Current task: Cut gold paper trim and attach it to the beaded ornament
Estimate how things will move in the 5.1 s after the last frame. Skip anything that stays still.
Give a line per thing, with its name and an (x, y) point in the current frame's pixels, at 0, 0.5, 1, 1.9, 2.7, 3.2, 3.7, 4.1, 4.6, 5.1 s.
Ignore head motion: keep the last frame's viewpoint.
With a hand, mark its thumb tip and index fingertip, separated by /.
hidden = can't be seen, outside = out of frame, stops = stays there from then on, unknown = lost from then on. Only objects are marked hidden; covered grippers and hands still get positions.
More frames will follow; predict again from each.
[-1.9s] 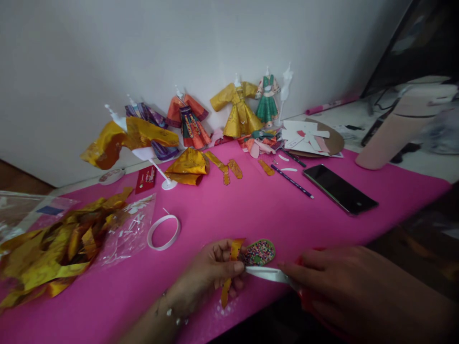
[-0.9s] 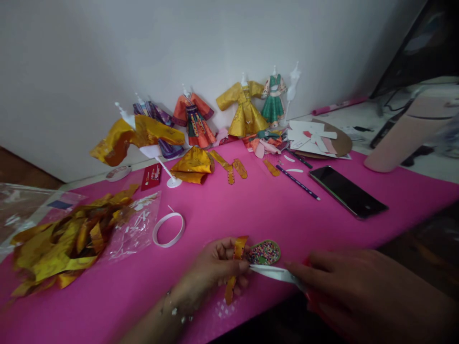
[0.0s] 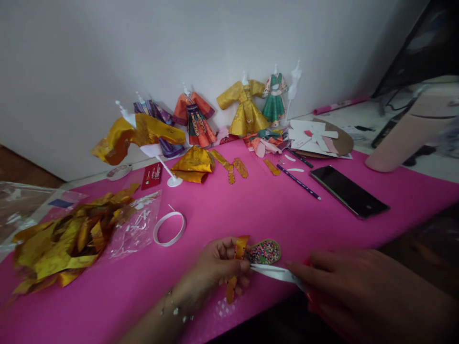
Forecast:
gold scalloped trim strip: (235, 269) (236, 269) (236, 269) (238, 292) (233, 304) (233, 296) (233, 295) (232, 297) stops
left hand: (254, 266)/(251, 253) (254, 267)/(251, 253) (255, 268)/(251, 254) (248, 268)/(255, 278) (243, 288)/(249, 284) (245, 286)/(250, 282) (253, 285)/(251, 288) (254, 284)/(252, 292) stops
right hand: (321, 285)/(287, 280) (321, 286)/(290, 284) (322, 286)/(289, 283) (322, 286)/(292, 281) (323, 294)/(289, 285) (322, 283)/(289, 278) unknown

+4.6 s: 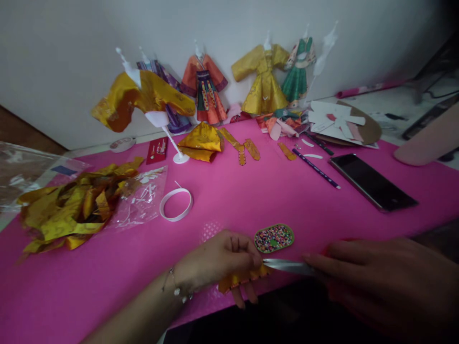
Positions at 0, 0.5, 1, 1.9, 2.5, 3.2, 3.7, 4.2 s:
gold scalloped trim strip: (244, 276) (244, 277) (245, 277) (255, 258) (282, 275) (320, 289) outside outside
red-handled scissors: (315, 271) (314, 271) (314, 272) (331, 240) (323, 229) (347, 223) (380, 252) (392, 265)
left hand: (267, 267)/(267, 275) (267, 267)/(267, 275) (268, 270)/(267, 275) (266, 230)/(263, 243) (278, 267)/(295, 250) (281, 341)/(315, 308) outside unknown
right hand: (338, 278)/(298, 261) (340, 281)/(302, 265) (339, 280)/(301, 265) (322, 248)/(293, 243) (308, 251)/(291, 221) (325, 246)/(309, 211) (368, 303)/(334, 239) (384, 325)/(336, 248)

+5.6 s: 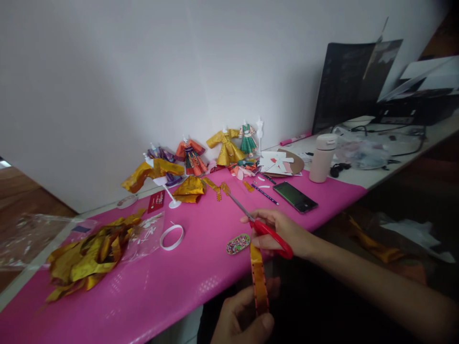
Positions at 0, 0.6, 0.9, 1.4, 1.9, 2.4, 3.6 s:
gold scalloped trim strip: (259, 281) (257, 281) (247, 257) (228, 230) (217, 221) (222, 219) (217, 219)
red-handled scissors: (257, 225) (258, 234) (260, 216) (256, 228) (262, 219) (255, 210) (249, 212)
left hand: (272, 317)/(271, 280) (252, 257)/(266, 263) (242, 237)/(251, 239) (216, 215)/(226, 213) (219, 211)/(222, 213) (227, 207)/(226, 206) (196, 227)/(201, 225)
right hand: (250, 245)/(240, 226) (250, 251)/(240, 231) (249, 235)/(242, 211) (253, 247)/(237, 228) (252, 216)/(248, 219) (247, 212)/(254, 218) (248, 213)/(248, 210)

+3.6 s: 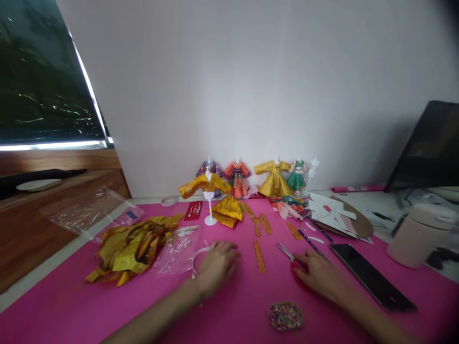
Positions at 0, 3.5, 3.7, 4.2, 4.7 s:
left hand: (237, 259)/(242, 259) (214, 328)/(217, 304) (215, 330)/(219, 306) (214, 340)/(223, 318) (213, 306)/(213, 305)
right hand: (297, 265)/(293, 259) (300, 270)/(292, 266) (298, 270)/(291, 267) (296, 274)/(291, 270) (296, 274)/(290, 269)

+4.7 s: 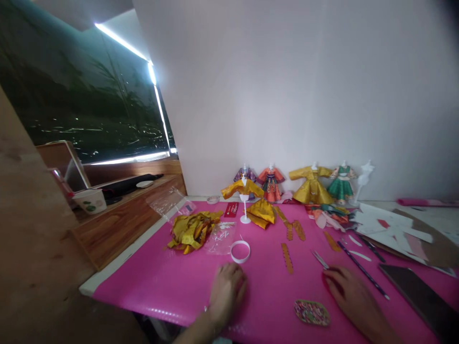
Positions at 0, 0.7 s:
white tape roll: (240, 251) (269, 260)
left hand: (246, 280)/(246, 280) (269, 269)/(265, 275)

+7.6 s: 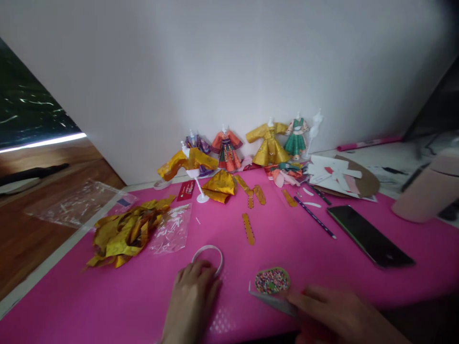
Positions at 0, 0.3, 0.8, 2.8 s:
red-handled scissors: hidden (294, 310) (293, 315) (294, 244)
small white tape piece: hidden (249, 286) hidden (267, 311)
left hand: (218, 278)/(221, 278) (236, 284)/(239, 297) (245, 289)/(244, 303) (258, 317)/(266, 322)

